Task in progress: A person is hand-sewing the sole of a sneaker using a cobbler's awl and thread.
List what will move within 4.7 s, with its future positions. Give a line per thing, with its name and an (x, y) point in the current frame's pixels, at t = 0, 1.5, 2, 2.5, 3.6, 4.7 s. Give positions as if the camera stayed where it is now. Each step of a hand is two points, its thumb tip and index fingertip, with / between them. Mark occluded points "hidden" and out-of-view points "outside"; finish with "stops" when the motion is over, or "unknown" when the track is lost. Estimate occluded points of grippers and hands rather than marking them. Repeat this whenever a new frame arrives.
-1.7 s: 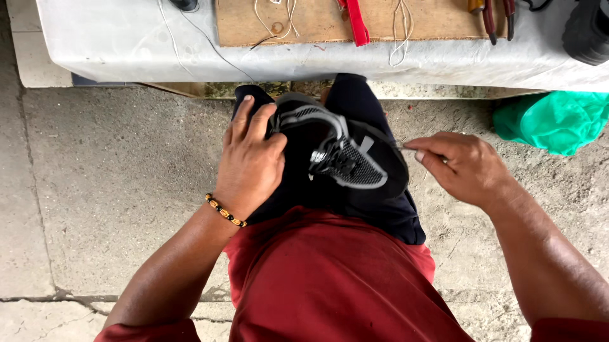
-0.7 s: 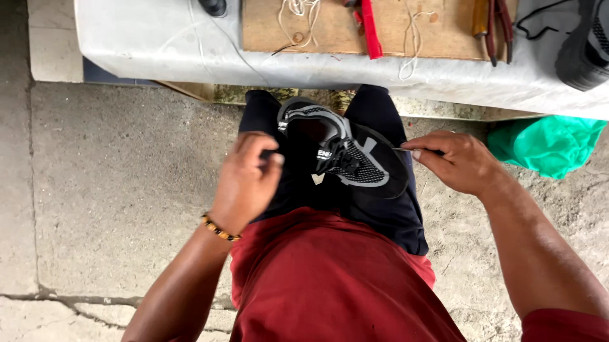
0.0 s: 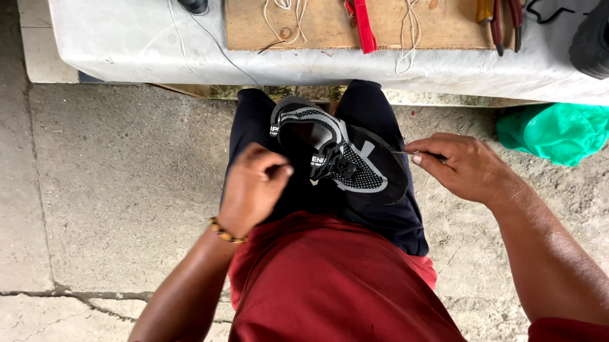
black and grey mesh sneaker: (338, 152) (346, 177) (339, 179) (339, 182) (337, 177) (348, 176)
wooden-handled awl: (421, 154) (403, 178) (398, 183) (398, 187) (433, 220) (410, 189)
black sewing thread: (226, 57) (230, 57) (224, 58) (225, 61) (395, 188) (407, 201)
left hand: (289, 168)/(287, 166) (288, 174)/(294, 170) (313, 176)/(312, 181) (330, 190)/(334, 195) (328, 178)/(333, 169) (350, 174)/(366, 162)
right hand: (420, 158)/(404, 149) (412, 179)/(401, 174) (403, 184)/(396, 179) (406, 191)/(410, 192) (428, 189)/(419, 206) (420, 188)/(404, 182)

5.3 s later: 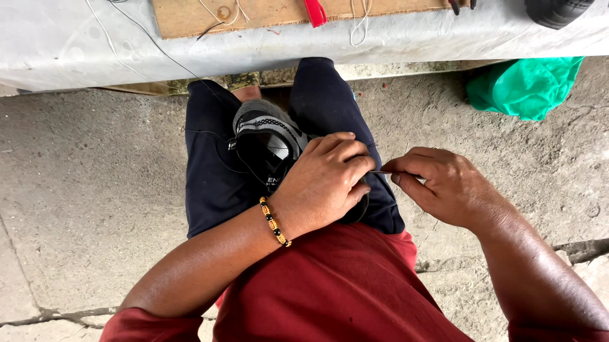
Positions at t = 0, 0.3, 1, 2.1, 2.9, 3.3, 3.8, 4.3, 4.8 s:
black and grey mesh sneaker: (290, 157) (290, 158) (289, 156) (292, 155) (295, 153) (288, 153) (286, 150) (288, 151) (309, 164)
wooden-handled awl: (390, 174) (388, 172) (391, 177) (374, 160) (420, 158) (380, 173) (392, 162) (431, 165) (427, 178)
black sewing thread: (381, 182) (380, 183) (368, 174) (372, 171) (399, 181) (379, 180) (372, 161) (374, 171) (382, 161)
left hand: (366, 187)/(373, 167) (359, 184)/(367, 162) (360, 188)/(364, 158) (360, 186)/(368, 137) (396, 197)/(396, 194) (358, 158)/(356, 158) (361, 166)/(357, 162) (358, 160)/(355, 162) (292, 137)/(298, 125)
right hand: (397, 175)/(382, 171) (396, 172)/(382, 170) (383, 178)/(374, 173) (392, 160)/(384, 161) (421, 157)/(409, 146) (392, 172)/(382, 169) (394, 161)/(385, 155) (405, 169)/(399, 152) (421, 156)/(416, 178)

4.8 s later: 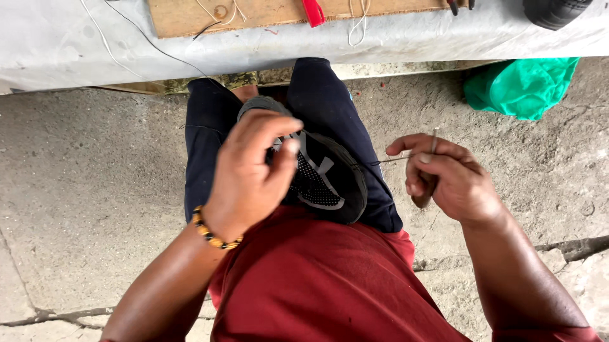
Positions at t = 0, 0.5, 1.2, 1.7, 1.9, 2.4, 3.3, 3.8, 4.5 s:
black and grey mesh sneaker: (309, 166) (305, 163) (306, 161) (305, 159) (305, 159) (310, 160) (273, 136) (278, 91) (279, 101)
wooden-handled awl: (426, 181) (419, 193) (381, 162) (378, 166) (378, 166) (395, 193) (373, 111) (395, 37) hidden
black sewing thread: (381, 161) (386, 173) (374, 166) (181, 58) (182, 58) (165, 40) stops
left hand: (291, 139)/(298, 127) (277, 171)/(269, 162) (284, 170)/(286, 171) (261, 161)/(236, 174) (251, 160)/(227, 178) (329, 166)/(336, 160) (301, 162)/(283, 149) (295, 120)/(282, 98) (293, 127)/(279, 119)
right hand: (421, 159)/(415, 180) (419, 169)/(420, 174) (353, 176)/(383, 169) (353, 173)/(385, 180) (353, 172)/(383, 179) (368, 207)/(373, 169) (352, 115)/(347, 98) (379, 44)/(375, 43) outside

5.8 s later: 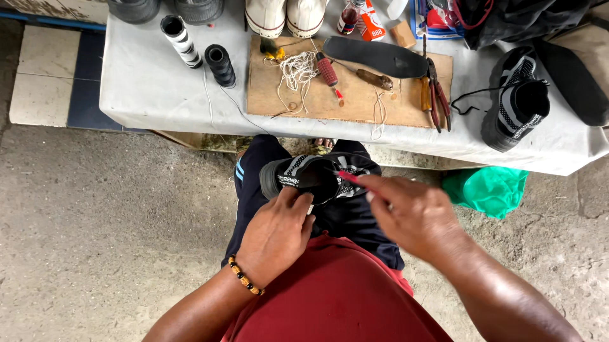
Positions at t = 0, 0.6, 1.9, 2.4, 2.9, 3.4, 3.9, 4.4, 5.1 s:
black and grey mesh sneaker: (316, 179) (317, 179) (332, 172) (348, 180) (349, 184) (351, 185) (351, 187) (353, 186) (344, 175)
red utility knife: (350, 178) (343, 177) (391, 171) (394, 171) (409, 186) (402, 174) (397, 174) stops
left hand: (311, 218)/(310, 200) (309, 213)/(304, 201) (317, 150)/(315, 146) (359, 149)/(338, 169) (369, 159)/(366, 162) (365, 157)/(364, 156) (368, 162)/(369, 161) (368, 161)/(367, 160) (360, 152)/(360, 155)
right hand: (371, 193)/(358, 179) (343, 195)/(340, 186) (404, 192)/(394, 172) (407, 189)/(397, 181) (414, 198)/(407, 187) (404, 180)/(401, 173) (398, 180)/(396, 173) stops

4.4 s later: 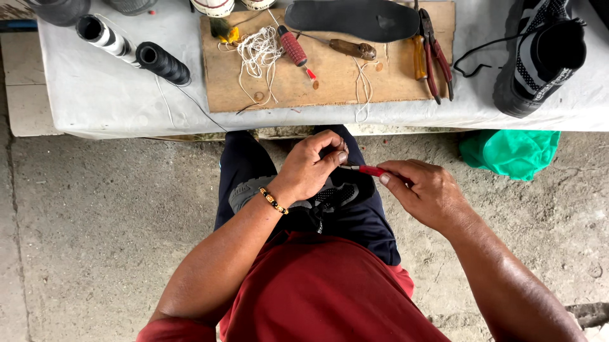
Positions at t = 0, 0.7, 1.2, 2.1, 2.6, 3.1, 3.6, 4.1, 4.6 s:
black and grey mesh sneaker: (314, 198) (300, 190) (300, 190) (291, 185) (300, 184) (306, 200) stops
wooden-handled awl: (353, 49) (353, 49) (353, 49) (339, 49) (373, 133) (364, 215) (386, 228) (380, 231) (373, 223)
red utility knife: (373, 171) (371, 168) (355, 92) (336, 75) stops
dark grey insole: (352, 19) (352, 19) (352, 19) (348, 20) (331, 31) stops
left hand: (347, 152)/(346, 151) (335, 144)/(335, 148) (269, 72)/(273, 74) (318, 203)/(296, 206) (312, 174)/(297, 172) (328, 226)/(331, 212) (319, 208)/(324, 211) (311, 211)/(320, 202) (316, 218)/(326, 200)
right hand: (381, 172)/(378, 164) (380, 171)/(379, 162) (361, 107)/(363, 92) (345, 66)/(339, 44) (369, 137)/(366, 126) (356, 223)/(362, 207) (388, 232)/(372, 210) (388, 240)/(371, 223) (386, 233)/(364, 217)

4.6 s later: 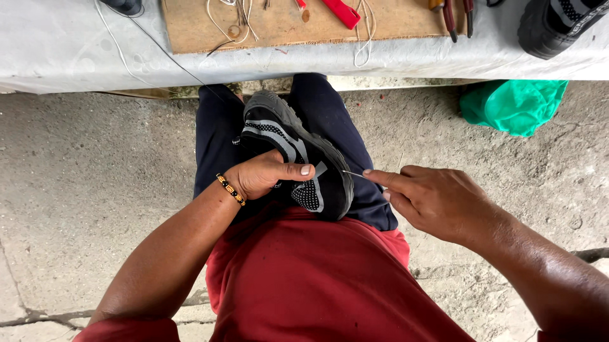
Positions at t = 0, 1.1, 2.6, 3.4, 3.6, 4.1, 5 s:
wooden-handled awl: (376, 180) (350, 162) (380, 154) (380, 154) (380, 154) (380, 154) hidden
black thread spool: (124, 6) (124, 6) (124, 6) (124, 6) (124, 6) outside outside
black sewing thread: (174, 62) (172, 56) (349, 142) (293, 104) (250, 100) (204, 61) (299, 128)
left hand: (310, 176)/(320, 156) (326, 169)/(332, 149) (299, 141)/(306, 104) (92, 26)/(103, 29) (104, 15)/(112, 11) outside outside
right hand: (389, 191)/(365, 173) (374, 168)/(347, 164) (398, 125)/(385, 129) (421, 90)/(410, 81) (381, 113)/(375, 108) (227, 128)/(251, 141) (324, 135)/(324, 125)

